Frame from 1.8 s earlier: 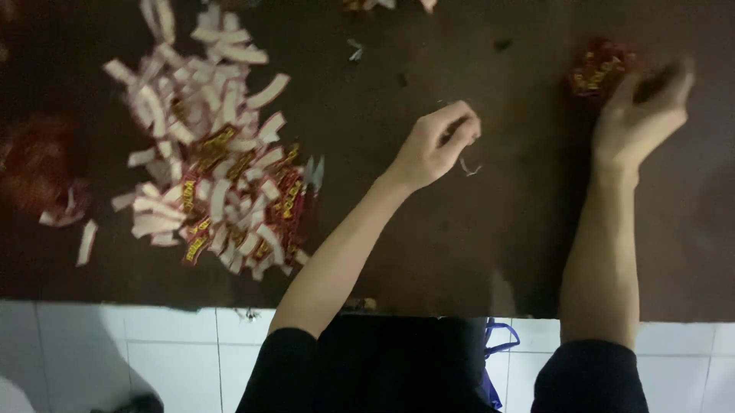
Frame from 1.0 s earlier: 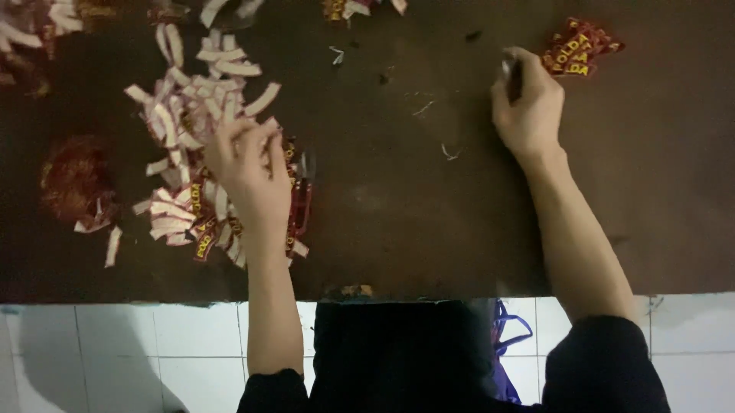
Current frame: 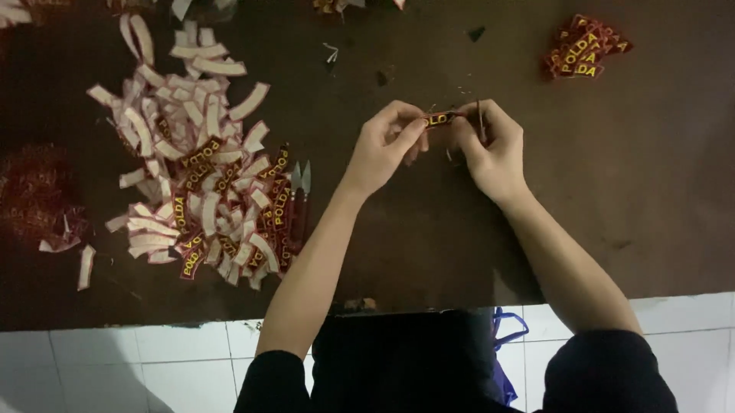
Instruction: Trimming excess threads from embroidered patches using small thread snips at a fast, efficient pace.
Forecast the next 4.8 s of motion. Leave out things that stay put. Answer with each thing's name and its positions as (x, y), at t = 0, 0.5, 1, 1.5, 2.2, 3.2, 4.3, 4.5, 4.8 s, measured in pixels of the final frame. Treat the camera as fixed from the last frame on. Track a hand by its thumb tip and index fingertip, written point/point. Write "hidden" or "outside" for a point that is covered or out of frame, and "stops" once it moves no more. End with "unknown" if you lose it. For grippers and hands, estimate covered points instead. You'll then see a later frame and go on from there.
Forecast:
yellow-handled thread snips: (482, 124) (475, 125) (490, 117) (464, 128) (466, 125) (450, 128) stops
red POLDA patch: (438, 119) (441, 115) (452, 107) (454, 107) (442, 96) stops
left hand: (425, 122)/(428, 123) (424, 116)/(430, 116) (428, 119)/(435, 111) (435, 122)/(445, 114) (415, 104)/(424, 112) (419, 107)/(428, 115) (423, 116)/(430, 114) (421, 113)/(429, 113) (415, 108)/(428, 111)
right hand: (460, 121)/(454, 120) (455, 120)/(457, 115) (469, 110)/(467, 113) (442, 125)/(456, 120) (444, 131)/(463, 117) (430, 135)/(448, 118) (437, 131)/(447, 122) (434, 133)/(444, 122) (431, 138)/(442, 120)

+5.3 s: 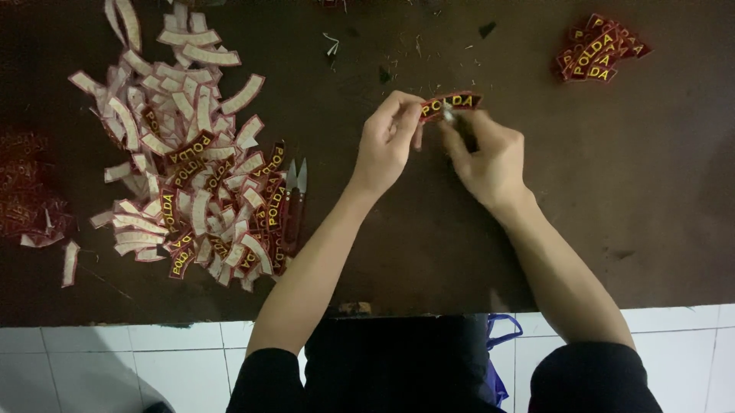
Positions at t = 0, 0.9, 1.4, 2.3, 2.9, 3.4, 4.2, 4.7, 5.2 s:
yellow-handled thread snips: (458, 124) (483, 132) (449, 125) (447, 126) (442, 121) (444, 121) (458, 117) (452, 119) (446, 122)
red POLDA patch: (450, 103) (444, 106) (437, 96) (434, 96) (433, 95) (435, 99) (425, 100) stops
right hand: (445, 126)/(454, 122) (458, 122)/(478, 105) (436, 136)/(456, 121) (442, 136)/(456, 128) (436, 133)/(443, 127) (439, 133)/(449, 126) (444, 132)/(458, 117) (440, 130)/(459, 123) (438, 132)/(452, 120)

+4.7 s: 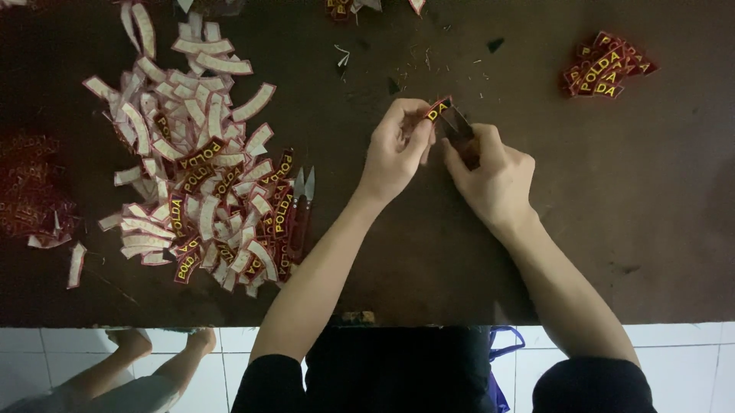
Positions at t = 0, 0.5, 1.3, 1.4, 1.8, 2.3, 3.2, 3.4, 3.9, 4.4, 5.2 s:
yellow-handled thread snips: (459, 131) (454, 134) (451, 134) (452, 134) (453, 136) (458, 136) (515, 111) (491, 129) (496, 128) (516, 108) (464, 137)
red POLDA patch: (434, 111) (433, 114) (433, 114) (434, 113) (434, 114) (435, 114) (462, 118) (452, 116) (452, 118) (471, 106) (443, 111)
left hand: (429, 122)/(435, 115) (427, 120)/(432, 122) (427, 120)/(436, 122) (428, 123)/(437, 123) (430, 121)/(435, 122) (429, 120)/(434, 120) (437, 122)/(441, 124) (428, 118)/(434, 124) (422, 115)/(435, 117) (406, 104)/(418, 135) (421, 115)/(432, 111)
right hand: (448, 142)/(467, 136) (445, 143)/(460, 132) (445, 146)/(457, 137) (445, 143)/(457, 136) (446, 146)/(457, 137) (452, 143)/(462, 137) (487, 115)/(483, 120) (464, 135)/(493, 121) (476, 123)/(477, 125) (493, 116)/(488, 120) (456, 141)/(473, 132)

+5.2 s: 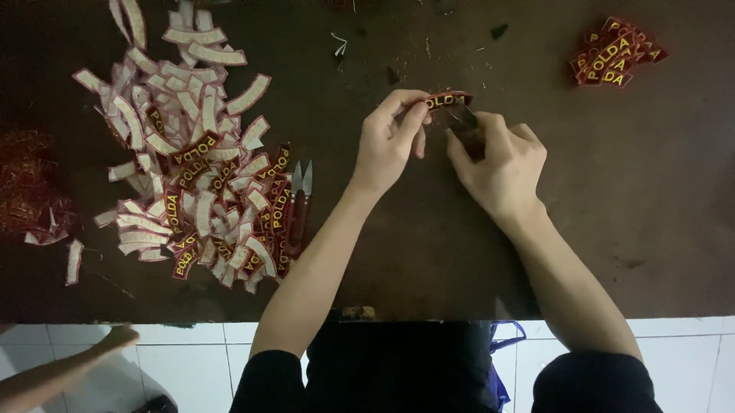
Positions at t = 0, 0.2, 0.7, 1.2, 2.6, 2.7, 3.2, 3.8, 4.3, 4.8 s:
yellow-handled thread snips: (466, 128) (464, 125) (470, 121) (515, 116) (477, 148) (474, 149) (485, 136) (458, 124) (466, 124) (527, 107)
red POLDA patch: (444, 101) (444, 97) (444, 97) (453, 110) (463, 112) (463, 112) (465, 116) (462, 103) (467, 106) (458, 116)
left hand: (422, 106)/(433, 101) (419, 102)/(435, 99) (426, 113)/(434, 101) (438, 117)/(444, 106) (446, 126)/(450, 123) (450, 128)/(454, 125) (447, 130)/(453, 127) (435, 117)/(443, 113) (434, 118)/(442, 114) (436, 116)/(448, 100)
right hand: (457, 132)/(475, 123) (454, 132)/(471, 125) (455, 130)/(475, 121) (480, 113)/(483, 107) (459, 125)/(460, 113) (463, 128)/(460, 116) (475, 125)/(478, 126) (443, 133)/(463, 125) (450, 127)/(467, 122) (485, 107)/(476, 110)

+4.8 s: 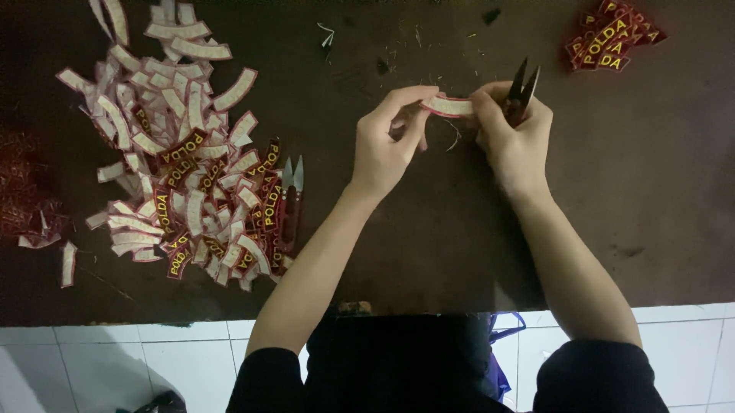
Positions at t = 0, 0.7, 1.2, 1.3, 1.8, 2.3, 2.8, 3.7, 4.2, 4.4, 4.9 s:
yellow-handled thread snips: (520, 95) (517, 97) (517, 94) (508, 102) (467, 152) (469, 161) (471, 117) (444, 128) stops
red POLDA patch: (450, 107) (451, 95) (452, 81) (441, 91) (428, 135) (432, 145) (431, 138) (431, 132) stops
left hand: (427, 107)/(438, 90) (419, 104)/(426, 111) (408, 92)/(412, 82) (421, 99)/(417, 83) (431, 113)/(438, 110) (441, 122)/(440, 125) (434, 116)/(431, 112) stops
right hand: (477, 96)/(469, 100) (481, 90)/(476, 94) (468, 94)/(467, 90) (455, 105)/(459, 98) (453, 128)/(445, 151) (449, 134)/(450, 164) (443, 127)/(440, 123) (437, 135)/(436, 145) stops

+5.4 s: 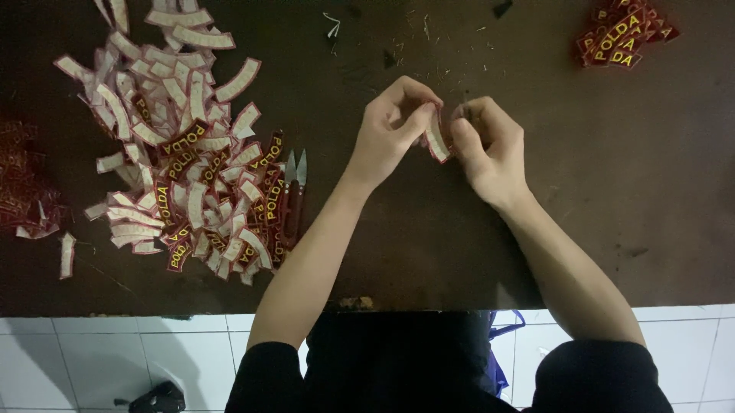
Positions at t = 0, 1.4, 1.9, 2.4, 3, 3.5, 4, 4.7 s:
yellow-handled thread snips: (464, 117) (486, 113) (684, 51) (509, 99) (501, 120) (519, 92) (508, 104) (457, 112)
red POLDA patch: (436, 135) (451, 112) (631, 40) stops
red POLDA patch: hidden hidden hidden hidden (363, 59) (425, 82) (448, 98) (430, 81)
left hand: (436, 107)/(441, 106) (429, 106)/(443, 101) (434, 108)/(441, 101) (253, 80)/(236, 55) (367, 63)/(354, 60) (427, 112)/(438, 96) (420, 94)/(419, 87) (409, 81)/(411, 75)
right hand: (456, 117)/(451, 124) (460, 116)/(469, 140) (672, 42)/(673, 52) (503, 99)/(498, 85) (486, 106)/(476, 107) (501, 81)/(460, 82) (476, 110)/(474, 108) (441, 122)/(467, 103)

